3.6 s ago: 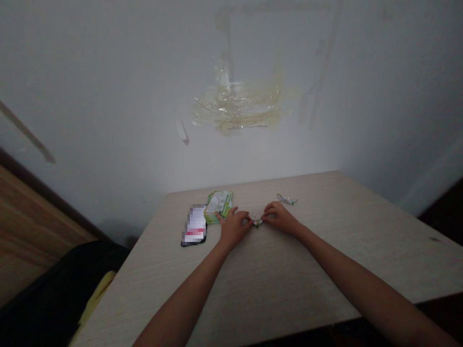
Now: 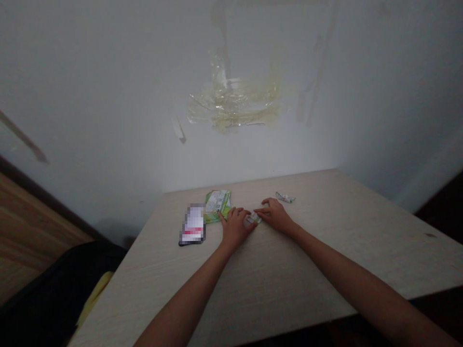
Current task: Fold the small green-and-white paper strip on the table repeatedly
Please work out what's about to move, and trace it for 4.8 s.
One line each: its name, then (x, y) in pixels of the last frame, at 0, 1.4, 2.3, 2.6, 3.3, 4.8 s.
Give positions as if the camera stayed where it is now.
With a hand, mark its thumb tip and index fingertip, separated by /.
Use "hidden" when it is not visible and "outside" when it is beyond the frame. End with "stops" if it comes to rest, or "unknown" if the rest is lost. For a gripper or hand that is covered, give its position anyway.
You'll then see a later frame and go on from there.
right hand: (258, 213)/(255, 210) (260, 217)/(254, 213) (262, 219)/(260, 221) (262, 221)/(258, 224) (263, 216)/(261, 218) (262, 218)/(259, 220)

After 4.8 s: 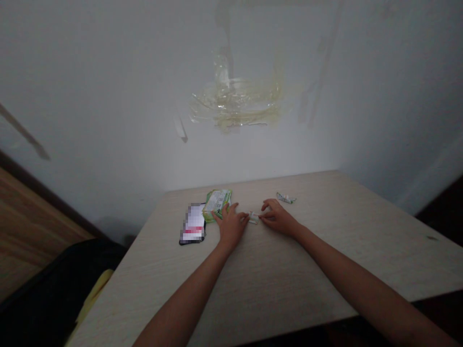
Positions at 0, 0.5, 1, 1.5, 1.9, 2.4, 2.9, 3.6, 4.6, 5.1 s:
right hand: (262, 218)/(259, 220) (261, 215)/(257, 213) (258, 216)/(253, 212) (257, 215)/(254, 213) (258, 214)/(254, 211) (259, 214)/(254, 211) (257, 213)/(254, 210) (260, 212)/(255, 209) (264, 216)/(266, 220) (264, 214)/(261, 215)

